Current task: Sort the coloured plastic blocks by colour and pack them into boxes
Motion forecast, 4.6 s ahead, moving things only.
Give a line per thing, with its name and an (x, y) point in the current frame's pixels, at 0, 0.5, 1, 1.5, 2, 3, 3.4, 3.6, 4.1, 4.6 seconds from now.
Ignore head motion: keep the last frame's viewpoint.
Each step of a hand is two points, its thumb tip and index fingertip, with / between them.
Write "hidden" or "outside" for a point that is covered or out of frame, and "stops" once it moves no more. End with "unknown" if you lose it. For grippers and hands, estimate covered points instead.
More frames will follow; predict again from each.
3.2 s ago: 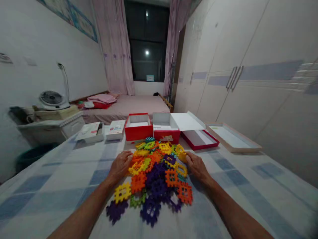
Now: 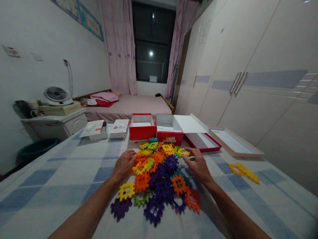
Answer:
yellow plastic block: (168, 149) (166, 148) (168, 147) (218, 157) (238, 169) (238, 169) (238, 169) (238, 169) hidden hidden
yellow plastic block: hidden hidden hidden (167, 149) (167, 149) (167, 145) (166, 146) (169, 144) (228, 165) (241, 182)
right hand: (184, 155)/(184, 149) (168, 156)/(167, 146) (173, 149)/(170, 147) (223, 158)/(222, 161) (193, 151)/(191, 147) (170, 144)/(169, 147) (168, 147)/(169, 142) (171, 146)/(170, 145) (235, 162)/(233, 159) (180, 158)/(176, 153)

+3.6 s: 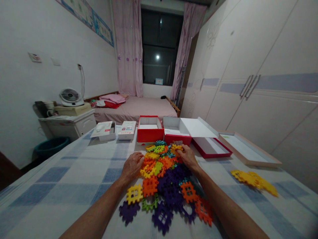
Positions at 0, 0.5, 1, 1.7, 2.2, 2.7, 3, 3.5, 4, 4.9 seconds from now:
yellow plastic block: (177, 148) (241, 173) (258, 195) stops
yellow plastic block: (151, 148) (151, 148) (151, 148) (151, 148) (145, 148) (148, 144) (180, 151) (239, 177) (231, 174) (231, 174)
right hand: (179, 150)/(177, 149) (249, 171)/(246, 167) (189, 163)/(184, 158) (162, 151)/(163, 153) (147, 148)/(149, 148) (151, 146)/(150, 142) (183, 152)/(182, 150) (243, 178)/(239, 169) (167, 176)/(162, 169) (158, 161)/(157, 162)

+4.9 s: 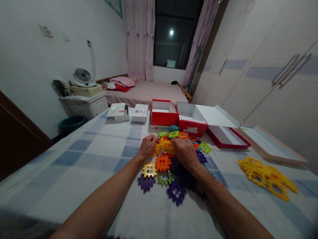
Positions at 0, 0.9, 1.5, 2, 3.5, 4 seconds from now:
yellow plastic block: (163, 147) (152, 151) (154, 149) (153, 147) (229, 149) (255, 175)
left hand: (157, 136)/(160, 141) (148, 128)/(156, 135) (146, 128)/(154, 134) (144, 128)/(153, 134) (157, 136)/(159, 139) (155, 132)/(158, 137)
right hand: (173, 144)/(171, 145) (154, 152)/(152, 144) (159, 145)/(156, 145) (156, 149)/(156, 147) (224, 149)/(224, 146) (188, 149)/(184, 146)

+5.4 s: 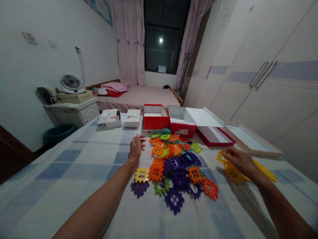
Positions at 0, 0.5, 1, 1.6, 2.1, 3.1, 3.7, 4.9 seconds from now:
yellow plastic block: (223, 157) (224, 164) (224, 164) hidden hidden hidden hidden hidden
yellow window block: (142, 175) (142, 175) (141, 171) (228, 157) (232, 162) hidden hidden hidden
bunch of orange blocks: hidden hidden hidden hidden hidden (175, 138) (181, 135) (184, 147)
left hand: (138, 134)/(144, 137) (135, 134)/(143, 137) (138, 134)/(144, 138) (141, 135)/(145, 140) (144, 135)/(147, 140) (153, 142)/(155, 145) (155, 147)/(156, 144) (156, 149)/(157, 145)
right hand: (223, 153)/(223, 154) (145, 178)/(142, 169) (145, 171)/(141, 170) (230, 154)/(230, 150) (252, 160)/(257, 164) (201, 143)/(199, 139) (184, 137)/(182, 140) (187, 145)/(187, 147)

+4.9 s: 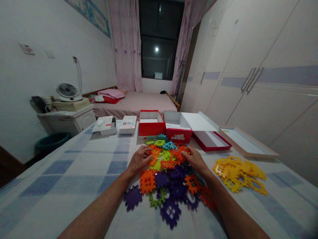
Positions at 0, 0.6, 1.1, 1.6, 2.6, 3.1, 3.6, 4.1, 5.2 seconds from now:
bunch of orange blocks: (181, 153) (177, 155) (170, 161) (163, 164) (165, 159) (162, 159) (255, 158) hidden (275, 179)
left hand: (152, 156)/(153, 152) (151, 155)/(153, 152) (151, 155)/(153, 152) (153, 156)/(154, 152) (157, 157)/(157, 151) (153, 149)/(161, 147) (159, 162)/(161, 153) (157, 162)/(159, 151) (145, 144)/(155, 145)
right hand: (183, 151)/(183, 153) (177, 158)/(177, 154) (169, 161)/(168, 155) (164, 168)/(163, 162) (167, 156)/(165, 150) (165, 157)/(164, 153) (251, 158)/(251, 156) unknown

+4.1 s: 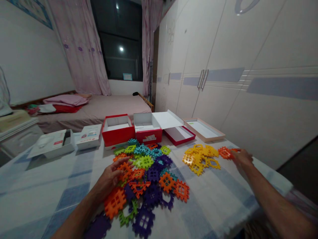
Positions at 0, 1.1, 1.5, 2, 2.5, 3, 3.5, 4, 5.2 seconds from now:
bunch of orange blocks: (139, 175) (139, 175) (137, 177) (133, 188) (134, 186) (108, 209) (104, 202) (166, 158) (234, 166)
left hand: (126, 172)/(129, 159) (108, 157)/(121, 154) (112, 158)/(120, 156) (113, 157)/(120, 156) (108, 157)/(114, 155) (102, 156)/(108, 155) (103, 156)/(109, 156) (105, 158)/(109, 156) (131, 174)/(134, 168)

